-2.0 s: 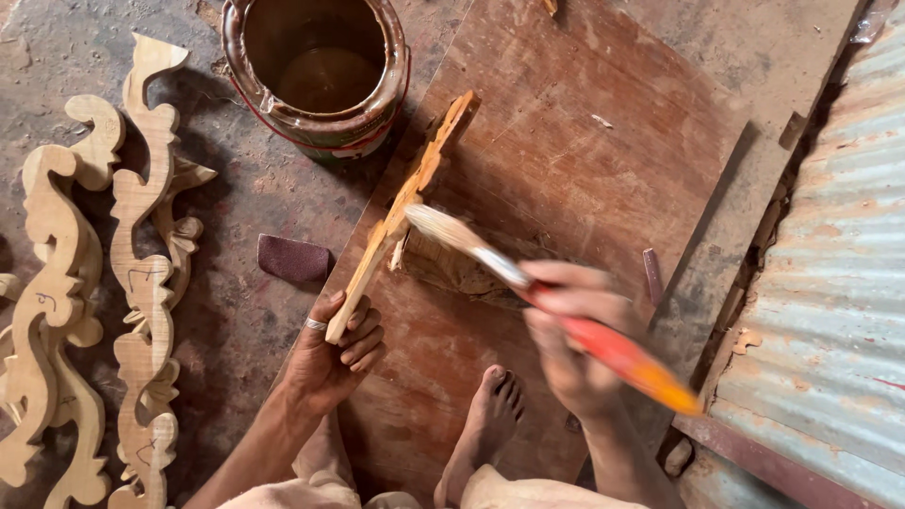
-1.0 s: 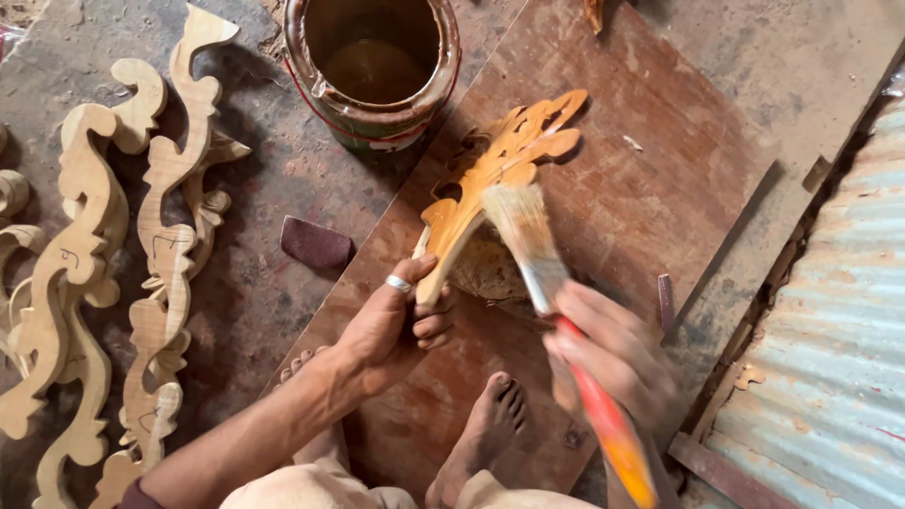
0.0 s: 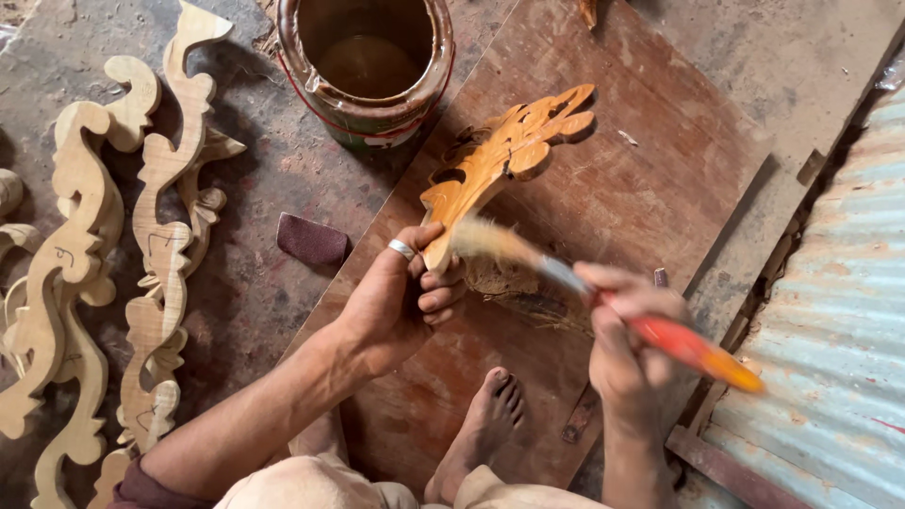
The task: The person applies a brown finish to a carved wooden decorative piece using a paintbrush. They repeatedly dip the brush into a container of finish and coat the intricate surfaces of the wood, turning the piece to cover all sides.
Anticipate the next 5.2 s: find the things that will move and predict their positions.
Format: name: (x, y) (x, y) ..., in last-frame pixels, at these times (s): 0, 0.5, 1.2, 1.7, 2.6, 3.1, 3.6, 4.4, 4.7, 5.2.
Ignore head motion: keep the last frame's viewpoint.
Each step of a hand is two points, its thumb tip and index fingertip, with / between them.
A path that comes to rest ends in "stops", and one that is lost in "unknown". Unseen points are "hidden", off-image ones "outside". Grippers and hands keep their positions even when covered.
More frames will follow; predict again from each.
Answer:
carved wooden leaf ornament: (502, 156) (498, 159) (469, 154) (463, 160) (463, 204) (566, 204) (570, 235) (569, 235) (570, 227) (572, 225)
paintbrush with red and orange handle: (605, 303) (648, 304) (603, 336) (599, 318) (656, 324) (699, 345) (648, 360) (583, 363) (631, 362) (645, 338)
left hand: (437, 225)/(429, 271) (421, 227)/(410, 272) (392, 226)/(390, 273) (386, 236)/(392, 277) (424, 287)/(406, 318) (471, 241)/(469, 226) (527, 260)/(541, 219) (496, 242)/(532, 207) (502, 230)/(527, 201) (508, 227)/(527, 198)
right hand: (619, 320)/(633, 315) (641, 319)/(654, 315) (571, 354)/(583, 340) (560, 312)/(573, 305) (635, 331)/(666, 327) (695, 343)/(712, 343) (622, 370)/(642, 362) (579, 388)/(591, 375) (595, 363)/(609, 357) (608, 340)/(623, 338)

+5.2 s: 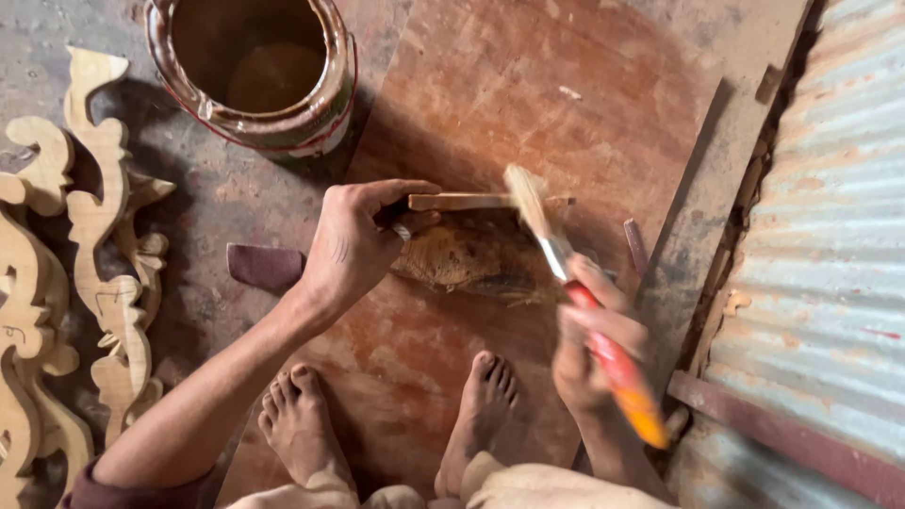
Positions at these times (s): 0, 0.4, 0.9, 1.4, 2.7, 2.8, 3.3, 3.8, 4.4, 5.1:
carved wooden leaf ornament: (488, 201) (481, 202) (485, 197) (468, 205) (454, 183) (455, 183) (467, 192) (469, 195) (461, 179) (463, 180)
paintbrush with red and orange handle: (584, 301) (595, 297) (599, 281) (612, 249) (626, 241) (595, 238) (590, 240) (546, 231) (577, 220) (577, 250)
left hand: (424, 219)/(435, 185) (423, 213)/(429, 182) (420, 209)/(423, 177) (404, 216)/(409, 186) (386, 201)/(388, 167) (389, 199)/(389, 168) (391, 201)/(394, 174) (392, 202)/(393, 173) (394, 201)/(390, 172) (399, 198)/(397, 170)
right hand: (548, 312)/(562, 306) (567, 329)/(561, 305) (589, 286)/(601, 279) (585, 248)/(602, 241) (608, 243)/(610, 243) (589, 253)/(601, 250) (588, 242)/(592, 240) (554, 226)/(558, 225) (588, 230)/(598, 229) (547, 247)/(547, 248)

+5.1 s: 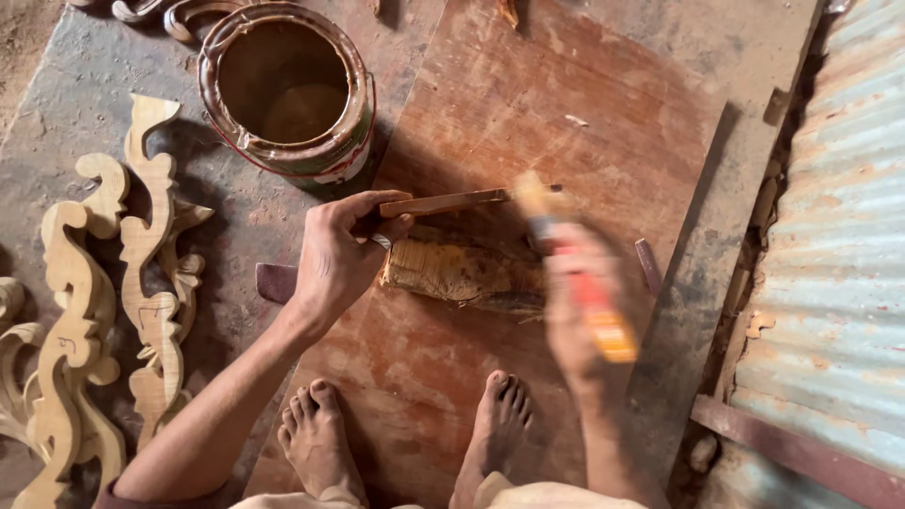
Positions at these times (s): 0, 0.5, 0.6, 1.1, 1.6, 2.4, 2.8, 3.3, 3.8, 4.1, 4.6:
carved wooden leaf ornament: (464, 201) (478, 201) (474, 209) (526, 154) (467, 281) (475, 206) (475, 198) (477, 201) (483, 205) stops
paintbrush with red and orange handle: (570, 266) (628, 241) (637, 250) (669, 278) (685, 285) (521, 283) (507, 261) (515, 254) (556, 255) (525, 228) (544, 212)
left hand: (403, 219)/(402, 193) (404, 224)/(409, 194) (403, 215)/(420, 179) (504, 135)/(520, 134) (333, 293)/(350, 294) (416, 327)/(424, 319) (420, 328)/(427, 321) (421, 331)/(428, 322) stops
right hand: (542, 263)/(541, 264) (609, 246)/(624, 244) (619, 247)/(634, 245) (651, 264)/(664, 265) (671, 279)/(689, 283) (494, 273)/(492, 272) (516, 274)/(511, 271) (518, 263)/(517, 252) (555, 254)/(558, 253) (529, 235)/(526, 235) (546, 217)/(550, 214)

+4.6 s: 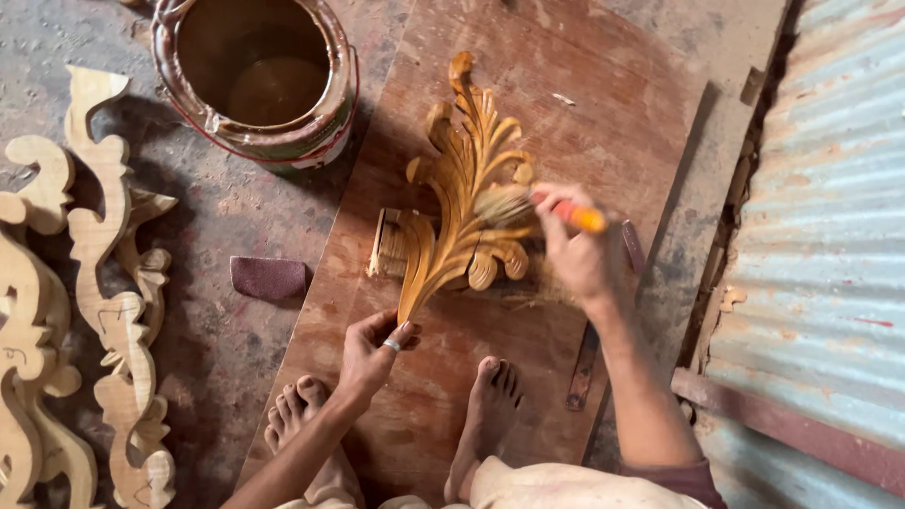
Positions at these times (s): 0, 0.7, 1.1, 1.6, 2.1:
carved wooden leaf ornament: (464, 195) (469, 196) (451, 220) (460, 270) (462, 274)
paintbrush with red and orange handle: (542, 206) (545, 151) (572, 113) (578, 146) (519, 194)
left hand: (408, 323)/(414, 316) (409, 327)/(413, 321) (404, 356)/(408, 353) (398, 402)/(399, 396) (399, 399)/(399, 385)
right hand: (542, 211)/(548, 208) (531, 149)/(528, 150) (555, 116)/(570, 119) (546, 150)/(557, 148) (493, 193)/(494, 182)

